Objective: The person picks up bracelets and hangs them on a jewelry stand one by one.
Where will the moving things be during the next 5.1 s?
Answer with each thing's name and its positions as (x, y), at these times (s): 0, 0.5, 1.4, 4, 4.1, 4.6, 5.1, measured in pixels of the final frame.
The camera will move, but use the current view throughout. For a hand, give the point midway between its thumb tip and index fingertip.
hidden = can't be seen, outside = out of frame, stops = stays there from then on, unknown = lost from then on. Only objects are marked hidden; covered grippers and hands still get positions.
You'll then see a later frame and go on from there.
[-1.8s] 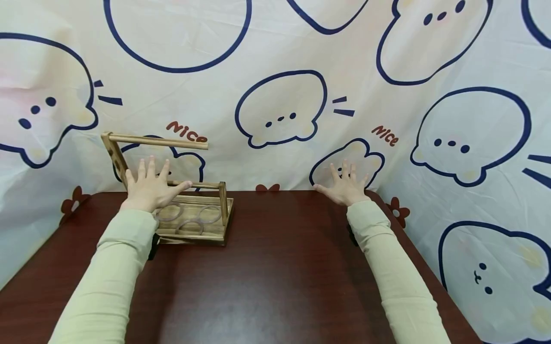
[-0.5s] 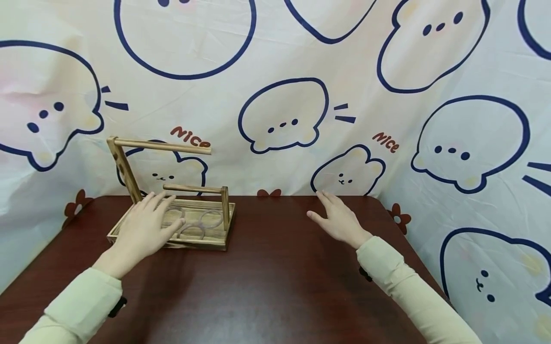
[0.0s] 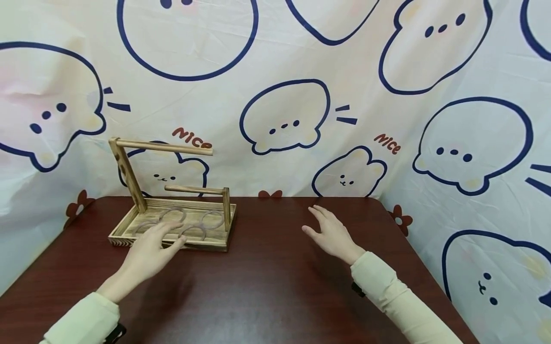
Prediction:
wooden jewelry stand: (174, 220) (174, 220) (174, 220) (190, 221) (192, 222) (205, 225) (217, 227)
translucent bangle bracelet: (212, 221) (212, 221) (212, 221) (225, 220) (227, 220) (238, 223) (249, 225)
translucent bangle bracelet: (194, 234) (194, 234) (194, 234) (210, 235) (211, 235) (223, 238) (234, 241)
left hand: (180, 228) (154, 229) (119, 224) unknown
right hand: (300, 217) (292, 228) (289, 233) (234, 229) (235, 229) (248, 232) (259, 234)

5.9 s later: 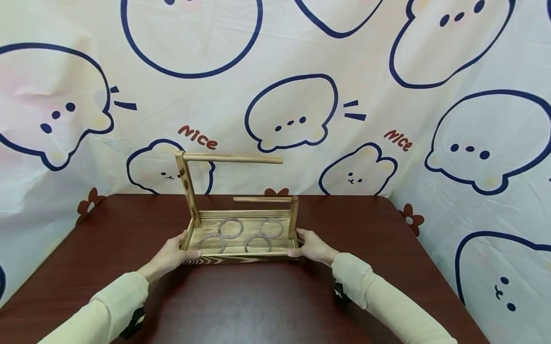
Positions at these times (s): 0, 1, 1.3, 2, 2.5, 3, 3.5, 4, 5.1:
wooden jewelry stand: (241, 230) (262, 236) (266, 238) stops
translucent bangle bracelet: (271, 228) (291, 235) (295, 236) (298, 237) stops
translucent bangle bracelet: (258, 246) (278, 253) (283, 254) (286, 254) (286, 255) (287, 254) (287, 254) (287, 254) hidden
left hand: (188, 241) (208, 247) (212, 249) (216, 249) (216, 249) (216, 248) (243, 250) (277, 250) (305, 232)
right hand: (285, 239) (307, 247) (311, 248) stops

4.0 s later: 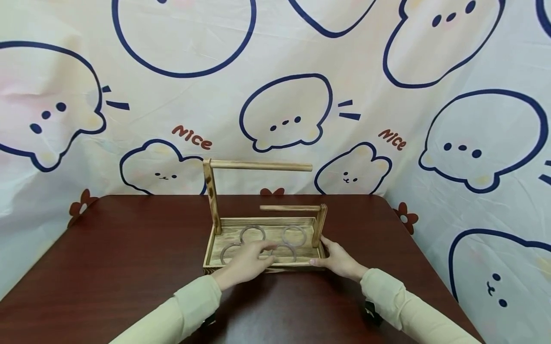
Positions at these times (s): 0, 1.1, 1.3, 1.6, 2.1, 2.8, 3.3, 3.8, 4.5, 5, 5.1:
left hand: (272, 250) (300, 232) (298, 230) (296, 233) (296, 236) (299, 239) (299, 239) (300, 238) (298, 230) (294, 235) (293, 237)

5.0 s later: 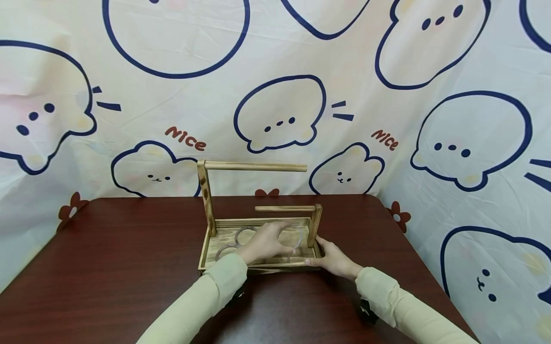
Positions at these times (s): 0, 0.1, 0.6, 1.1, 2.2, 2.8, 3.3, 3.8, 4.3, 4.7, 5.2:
translucent bangle bracelet: (293, 237) (290, 238) (278, 247) (271, 254) (252, 245) (245, 229) (248, 219) (254, 214) (260, 209) (268, 207) (275, 205)
left hand: (290, 235) (288, 238) (279, 246) (272, 252) (250, 243) (243, 226) (245, 216) (251, 211) (259, 208) (267, 206) (274, 205)

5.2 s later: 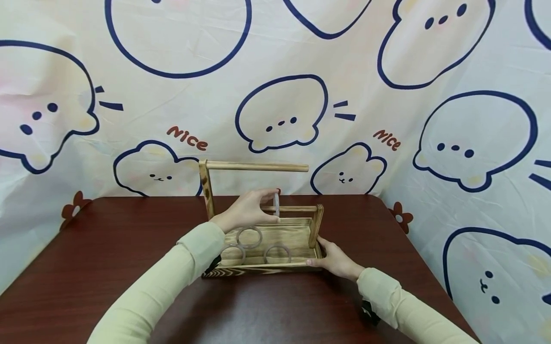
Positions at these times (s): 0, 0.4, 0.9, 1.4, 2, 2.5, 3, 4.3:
translucent bangle bracelet: (276, 205) (283, 205) (291, 204) (299, 206) (305, 209) (304, 211) stops
left hand: (275, 205) (282, 205) (290, 204) (296, 206) (302, 208) (302, 212) (301, 213) (299, 199)

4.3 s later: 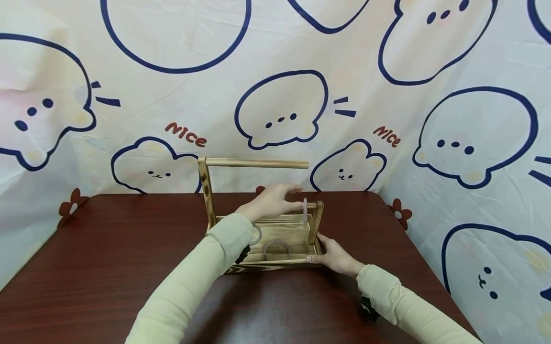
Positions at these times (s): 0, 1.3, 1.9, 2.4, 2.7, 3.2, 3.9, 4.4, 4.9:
left hand: (299, 196) (250, 210) (250, 229) (269, 243) (272, 249) (272, 246) (273, 244) (278, 243) (278, 244)

